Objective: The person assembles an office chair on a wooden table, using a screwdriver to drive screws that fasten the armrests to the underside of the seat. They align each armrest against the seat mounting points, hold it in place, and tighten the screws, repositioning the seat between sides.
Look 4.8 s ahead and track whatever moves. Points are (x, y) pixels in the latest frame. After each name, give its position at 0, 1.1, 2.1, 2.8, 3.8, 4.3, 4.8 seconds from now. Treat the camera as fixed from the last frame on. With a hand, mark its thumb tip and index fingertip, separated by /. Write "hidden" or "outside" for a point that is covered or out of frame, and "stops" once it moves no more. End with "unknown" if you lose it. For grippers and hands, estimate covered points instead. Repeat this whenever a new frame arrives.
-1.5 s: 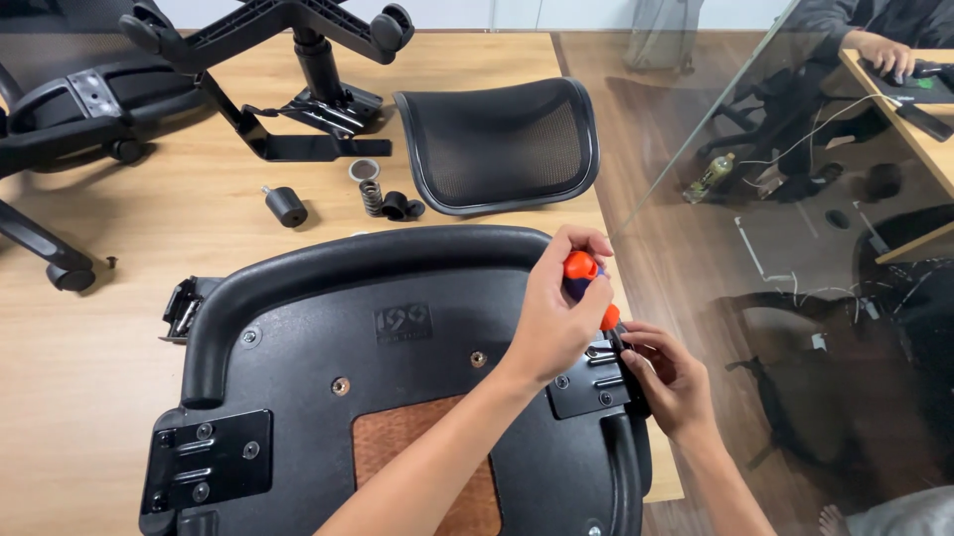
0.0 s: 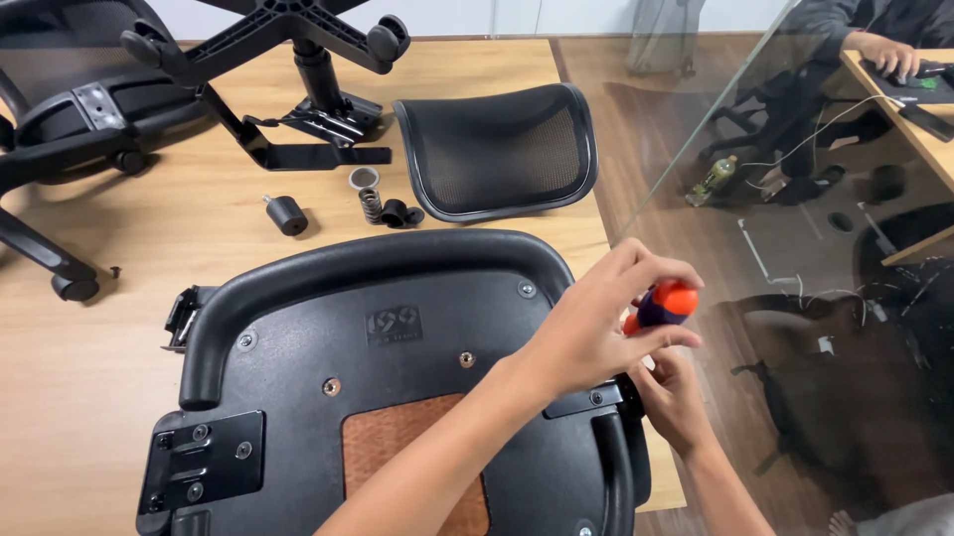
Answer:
orange and blue screwdriver: (650, 314) (669, 310) (655, 308) (662, 287) (697, 293) (649, 334) (680, 263)
left hand: (689, 342)/(692, 281) (655, 338)/(718, 294) (643, 334)/(710, 259) (672, 349)/(699, 318) (652, 352)/(719, 334) (644, 349)/(674, 350) (686, 295)/(695, 267)
right hand: (630, 362)/(622, 347) (619, 370)/(616, 326) (624, 362)/(601, 334) (632, 365)/(611, 341) (633, 365)/(605, 354) (624, 361)/(596, 340) (626, 358)/(597, 348)

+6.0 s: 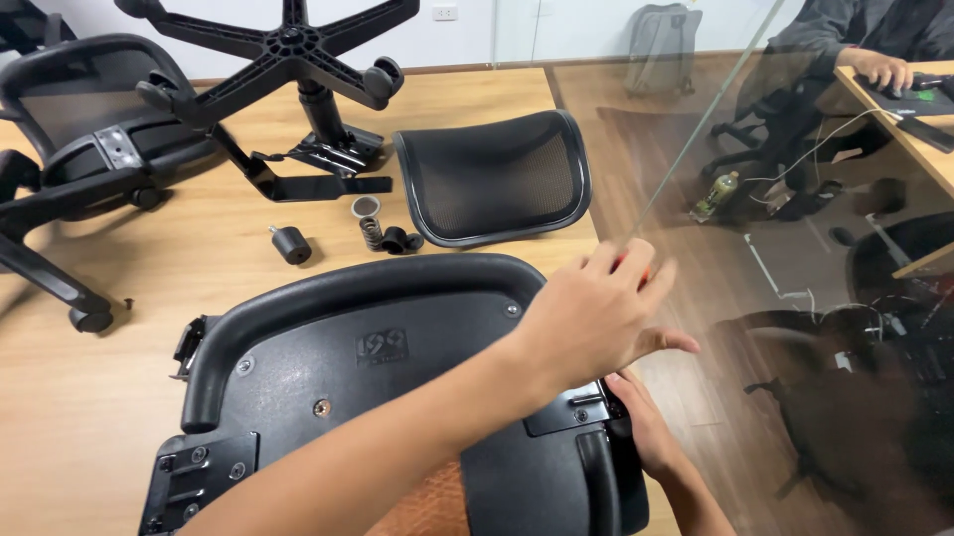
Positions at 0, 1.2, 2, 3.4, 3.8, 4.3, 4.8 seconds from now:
orange and blue screwdriver: (638, 277) (619, 308) hidden hidden (648, 305) (621, 316) (595, 327)
left hand: (692, 347)/(662, 264) (633, 357)/(652, 278) (619, 315)/(634, 288) (604, 362)/(677, 332) (630, 332)/(681, 310) (645, 322)/(623, 281) (621, 327)/(624, 289)

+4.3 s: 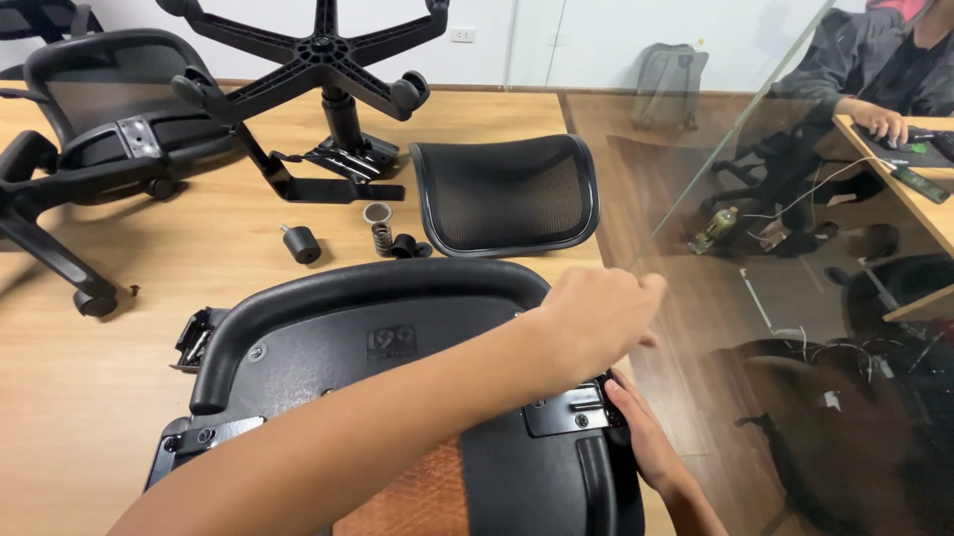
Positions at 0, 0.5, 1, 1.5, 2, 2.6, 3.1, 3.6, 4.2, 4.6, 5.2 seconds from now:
orange and blue screwdriver: (632, 331) (604, 340) (274, 254) (162, 415) (163, 420) (83, 473) stops
black chair seat with armrests: (400, 454) (400, 454) (400, 454) (400, 454) (400, 454) (378, 463) (364, 454) (352, 436) (340, 433) (317, 477) hidden
left hand: (652, 340)/(632, 299) (628, 344)/(633, 307) (242, 238)/(252, 236) (161, 444)/(173, 438) (184, 444)/(158, 437) (207, 389)/(231, 390) (219, 361)/(247, 366) (243, 347)/(297, 370) (328, 378)/(366, 381) (331, 333)/(351, 326) (264, 394)/(274, 262)
right hand: (615, 383)/(599, 362) (614, 383)/(594, 362) (573, 334)/(580, 314) (428, 331)/(432, 302) (593, 350)/(628, 337) (607, 373)/(594, 399) (627, 343)/(614, 373) (655, 273)/(679, 292) (379, 222)/(431, 164) (266, 325)/(288, 233) (244, 412)/(317, 317)

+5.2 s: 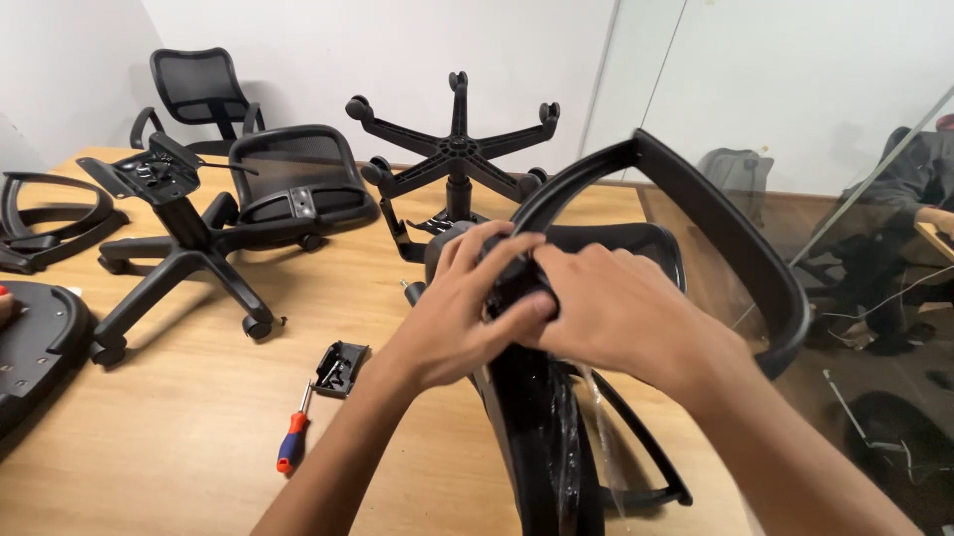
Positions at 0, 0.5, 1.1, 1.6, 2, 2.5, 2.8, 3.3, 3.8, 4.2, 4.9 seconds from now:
black chair seat with armrests: (537, 409) (493, 461) (459, 466) (494, 427) (475, 413) (482, 403) (489, 393) (491, 399) stops
left hand: (545, 308)/(534, 243) (455, 381)/(459, 305) (367, 441)/(355, 415) (358, 443)/(381, 413) (301, 384)/(319, 364) (353, 366)/(332, 321) (441, 347)/(437, 319) (436, 434)/(432, 395) (434, 454)/(433, 410) (428, 444)/(427, 411) (366, 351)/(358, 317)
right hand: (528, 321)/(557, 278) (590, 410)/(603, 362) (409, 375)/(440, 280) (358, 397)/(366, 370) (334, 393)/(343, 375) (534, 318)/(533, 305) (637, 332)/(634, 322) (668, 356)/(676, 317) (672, 359)/(678, 317) (674, 360)/(681, 318) (667, 352)/(676, 319)

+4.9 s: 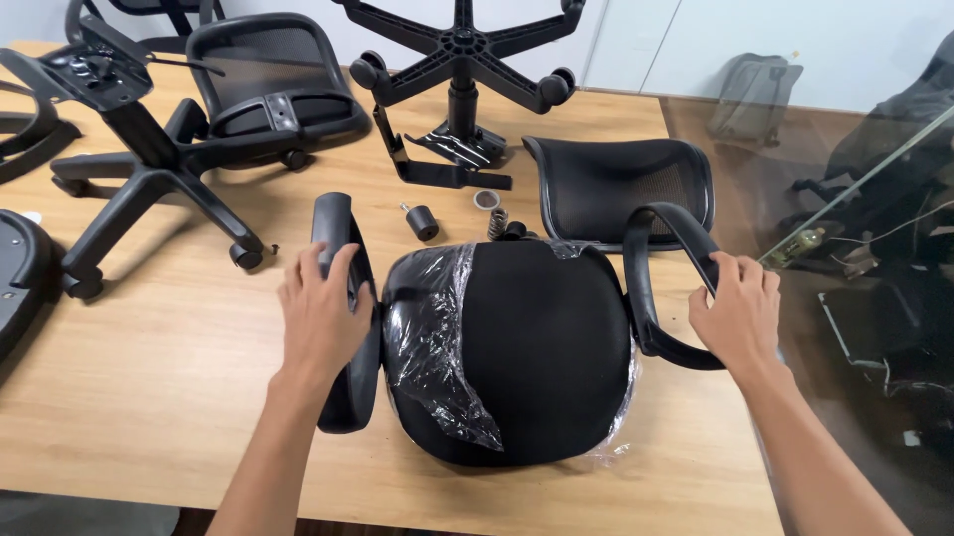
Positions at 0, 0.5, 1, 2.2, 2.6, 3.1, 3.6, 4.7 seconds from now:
black chair seat with armrests: (510, 351) (507, 358) (502, 359) (479, 342) (474, 327) (415, 307) (341, 337) (487, 313)
left hand: (367, 290)/(355, 251) (365, 312)/(342, 258) (349, 301)/(301, 271) (358, 354)/(361, 335) (361, 341)/(370, 327) (336, 303)/(379, 305) (358, 295)/(396, 304) (385, 296)/(416, 311)
right hand: (703, 290)/(717, 254) (694, 292)/(710, 256) (694, 288)/(713, 247) (343, 364)/(356, 331) (309, 342)/(313, 334) (316, 275)/(319, 260) (467, 92)/(436, 111) outside/(931, 200)

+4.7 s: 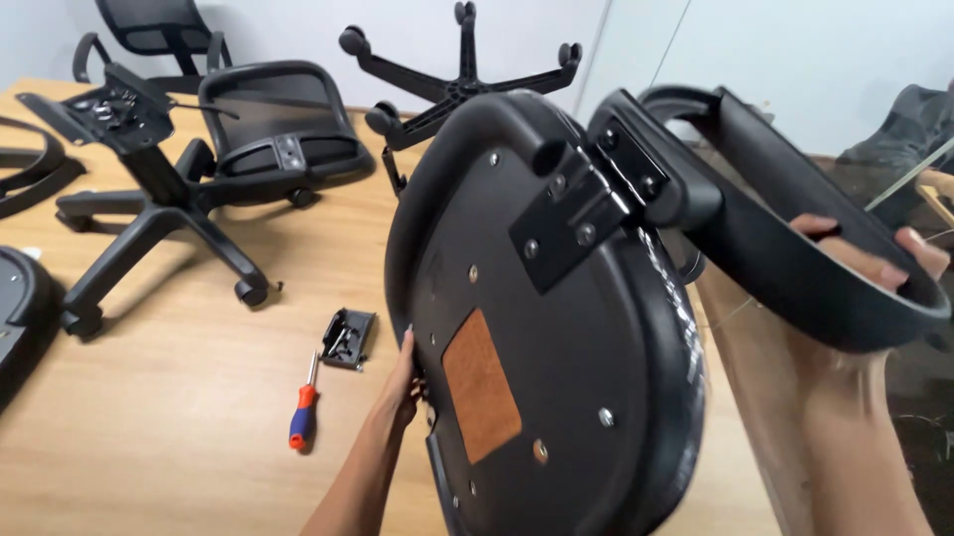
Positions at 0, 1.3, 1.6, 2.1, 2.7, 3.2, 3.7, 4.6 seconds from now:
orange and blue screwdriver: (307, 399) (307, 399) (307, 399) (307, 399) (305, 374) (299, 305) (346, 280) (350, 286)
black chair seat with armrests: (522, 350) (555, 370) (558, 375) (524, 366) (488, 348) stops
left hand: (409, 331)/(436, 346) (408, 274)/(384, 304) (409, 281)/(383, 311) (377, 307)/(367, 318) (317, 405)/(294, 400) (305, 344)/(305, 331) (362, 332)/(365, 317) (382, 332)/(386, 307)
right hand: outside/(945, 245) (717, 437)/(706, 437) (737, 384)/(726, 393) (485, 321)/(484, 290) (357, 331)/(339, 314) (336, 314)/(336, 294) (380, 293)/(382, 267) (374, 281)/(397, 269)

